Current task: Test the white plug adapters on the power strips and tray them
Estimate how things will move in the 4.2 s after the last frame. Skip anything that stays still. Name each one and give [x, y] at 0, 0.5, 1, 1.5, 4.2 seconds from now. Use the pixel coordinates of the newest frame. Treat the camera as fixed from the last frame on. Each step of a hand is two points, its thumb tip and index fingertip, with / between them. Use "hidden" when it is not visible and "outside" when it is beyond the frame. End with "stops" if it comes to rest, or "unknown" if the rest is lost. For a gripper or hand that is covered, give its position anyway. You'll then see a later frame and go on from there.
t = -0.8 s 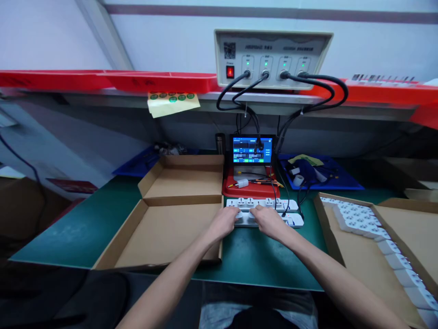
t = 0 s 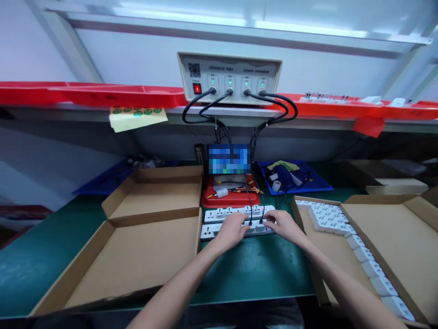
thin black test cable: [250, 206] [246, 203] [218, 202] stops
thin black test cable: [264, 207] [263, 208] [237, 203] [235, 205] [229, 211]
left hand: [248, 227]/[249, 222] [248, 219]/[250, 221] [216, 222]/[215, 228] [215, 223]/[215, 228] unknown
right hand: [266, 222]/[266, 223] [259, 219]/[259, 221] [230, 223]/[229, 226] [230, 224]/[230, 226] [355, 250]/[348, 240]

